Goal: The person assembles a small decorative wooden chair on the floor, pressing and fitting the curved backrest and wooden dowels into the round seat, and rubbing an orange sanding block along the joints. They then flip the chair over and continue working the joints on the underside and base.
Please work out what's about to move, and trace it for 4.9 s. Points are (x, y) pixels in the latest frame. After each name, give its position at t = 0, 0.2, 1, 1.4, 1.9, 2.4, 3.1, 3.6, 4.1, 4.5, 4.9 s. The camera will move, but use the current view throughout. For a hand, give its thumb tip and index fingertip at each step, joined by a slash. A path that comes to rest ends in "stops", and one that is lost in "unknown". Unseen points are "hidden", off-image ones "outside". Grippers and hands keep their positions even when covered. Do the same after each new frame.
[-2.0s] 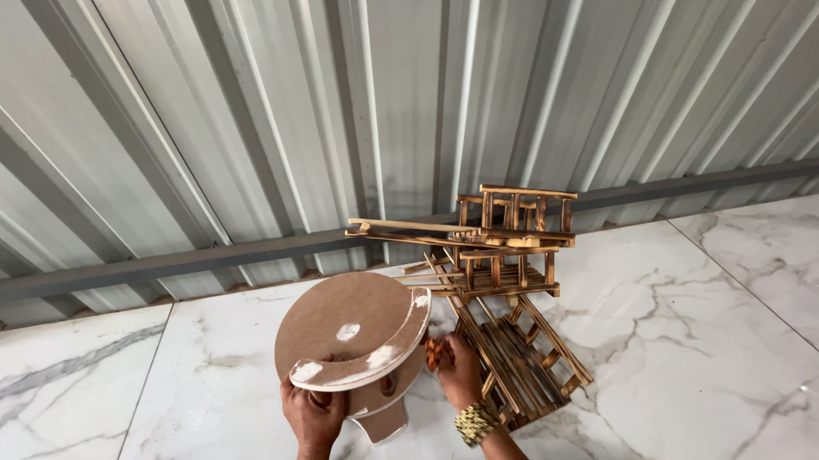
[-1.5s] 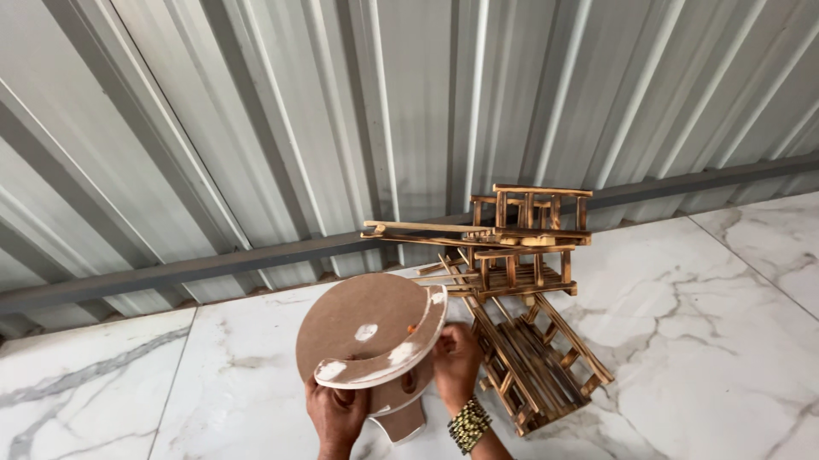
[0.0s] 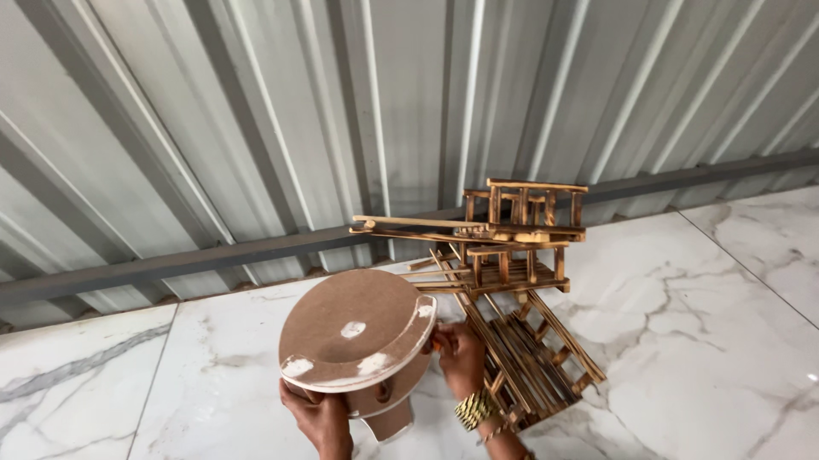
small round wooden chair with curved backrest: (357, 339) (355, 339) (361, 342) (361, 341) (360, 339) (361, 340) (363, 313) (363, 302) (370, 300) stops
small orange sanding block: (436, 340) (435, 324) (429, 309) hidden hidden hidden hidden (389, 303) hidden hidden hidden
left hand: (333, 376)/(286, 376) (313, 374)/(294, 357) (312, 368)/(307, 357) (316, 363)/(307, 354) (315, 398)/(293, 377) (400, 370)/(347, 352) (393, 340)/(384, 308) (367, 339)/(378, 308) (363, 328)/(371, 301) stops
right hand: (438, 337)/(435, 332) (441, 326)/(435, 321) (437, 305)/(439, 310) (379, 278)/(390, 286) (426, 313)/(419, 318) (422, 332)/(435, 309) (412, 300)/(421, 276) (394, 294)/(379, 288) (388, 306)/(387, 292) (376, 303)/(372, 299) (389, 310)/(388, 298)

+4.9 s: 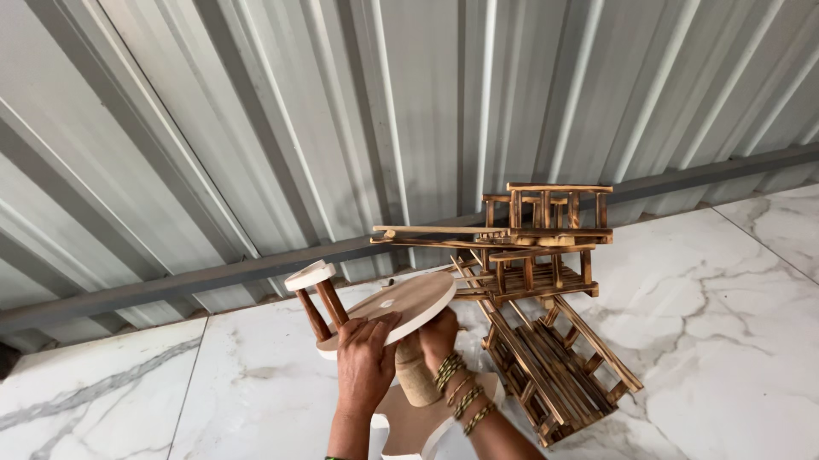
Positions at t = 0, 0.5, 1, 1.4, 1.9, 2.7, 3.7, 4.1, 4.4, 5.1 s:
left hand: (390, 342)/(395, 313) (390, 339)/(396, 311) (391, 339)/(395, 311) (391, 339)/(395, 312) (400, 336)/(393, 312) (406, 334)/(396, 313) (410, 335)/(400, 314) (414, 323)/(399, 309) stops
right hand: (411, 318)/(411, 307) (412, 312)/(410, 301) (410, 303)/(413, 298) (417, 331)/(410, 320) (419, 342)/(412, 335) (428, 335)/(424, 329) (429, 343)/(425, 334) (417, 315)/(415, 301) (413, 346)/(411, 335) (422, 322)/(421, 311)

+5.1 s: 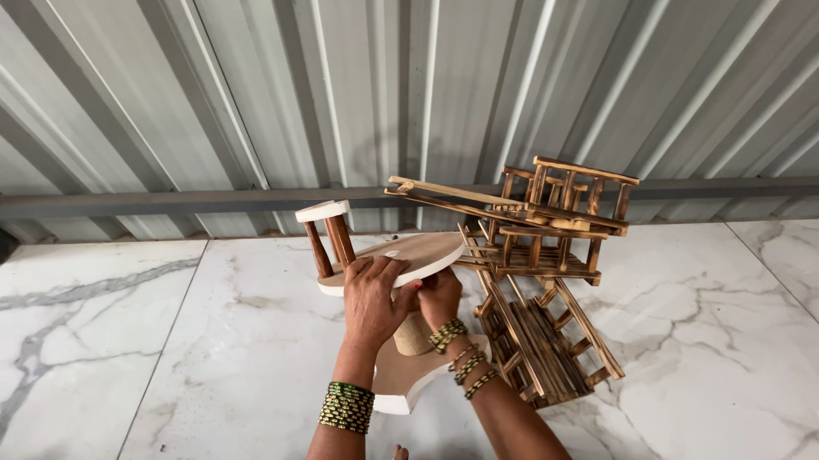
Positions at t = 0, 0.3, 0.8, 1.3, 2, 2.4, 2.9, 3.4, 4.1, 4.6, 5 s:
small orange sanding block: hidden hidden (407, 308) hidden hidden (421, 303) (409, 317) (400, 318) (417, 333) (429, 343) (427, 327)
right hand: (418, 282)/(419, 271) (382, 313)/(386, 300) (421, 307)/(419, 299) (397, 297)/(397, 293) (417, 311)/(402, 308) (426, 302)/(423, 301) (421, 308)/(415, 305) (396, 324)/(399, 313) (405, 270)/(407, 258) (433, 345)/(434, 337) (438, 335)/(441, 325)

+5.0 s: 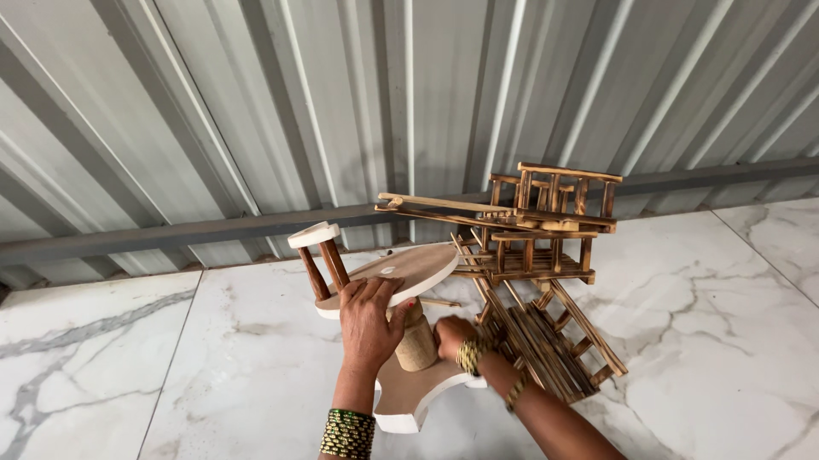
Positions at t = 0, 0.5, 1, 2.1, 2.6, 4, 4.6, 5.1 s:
small round wooden chair with curved backrest: (393, 276) (392, 274) (392, 277) (403, 304) (365, 296) (393, 291) (381, 287) (391, 283)
small orange sanding block: (429, 339) (424, 319) (454, 276) hidden (404, 299) hidden (406, 309) (408, 313)
left hand: (410, 299)/(400, 281) (405, 299)/(397, 280) (404, 308)/(392, 285) (410, 344)/(415, 315) (367, 325)/(365, 294) (409, 316)/(394, 289) (392, 306)/(383, 281) (403, 307)/(394, 278)
right hand: (440, 347)/(443, 336) (424, 314)/(418, 309) (453, 270)/(442, 266) (462, 291)/(474, 277) (400, 299)/(401, 288) (413, 300)/(420, 297) (405, 304)/(408, 296) (384, 347)/(376, 350)

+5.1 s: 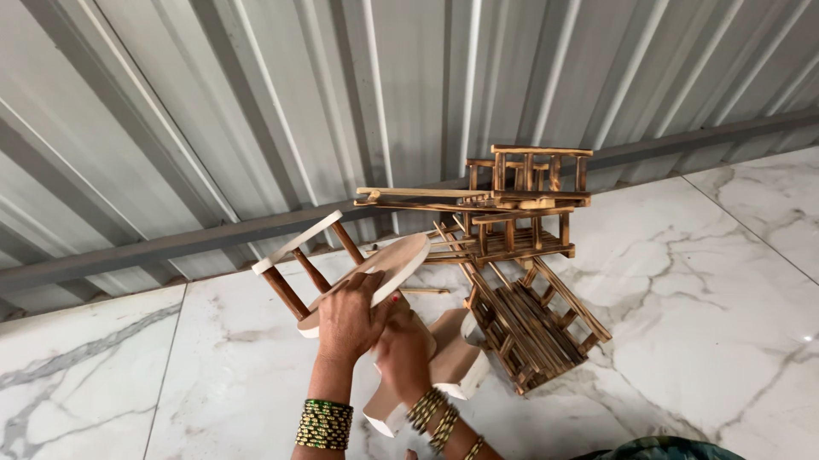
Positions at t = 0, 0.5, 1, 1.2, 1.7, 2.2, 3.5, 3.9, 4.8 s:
small orange sanding block: (398, 304) (401, 308) (403, 311) (403, 319) (439, 365) (437, 367) hidden hidden hidden
right hand: (378, 340)/(370, 344) (390, 290)/(389, 289) (402, 315)/(399, 307) (408, 322)/(408, 318) (446, 363)/(439, 358) (440, 364)/(433, 367) (410, 361)/(412, 356) (437, 336)/(427, 331) (441, 374)/(446, 374)

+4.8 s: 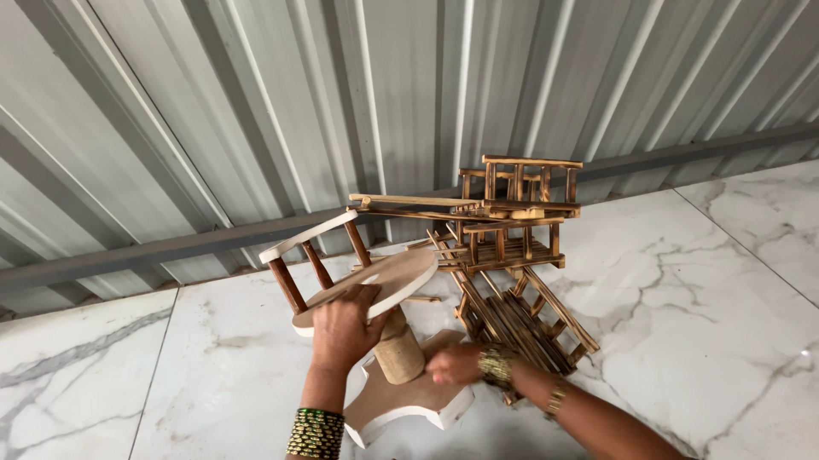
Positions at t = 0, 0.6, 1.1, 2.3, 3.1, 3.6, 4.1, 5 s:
small round wooden chair with curved backrest: (375, 284) (365, 288) (369, 285) (362, 286) (364, 289) (347, 294) (366, 284) (364, 280)
small orange sanding block: hidden hidden (411, 324) hidden (440, 348) (452, 340) (465, 334) (447, 354)
left hand: (387, 309)/(377, 287) (372, 314)/(359, 293) (384, 304)/(369, 284) (376, 302)/(361, 285) (374, 298)/(362, 281) (354, 294)/(340, 285) (378, 288)/(363, 284) (374, 285)/(367, 271)
right hand: (431, 383)/(436, 383) (418, 376)/(419, 377) (413, 312)/(403, 296) (423, 362)/(423, 355) (447, 347)/(444, 351) (455, 349)/(450, 343) (472, 346)/(469, 343) (457, 351)/(452, 345)

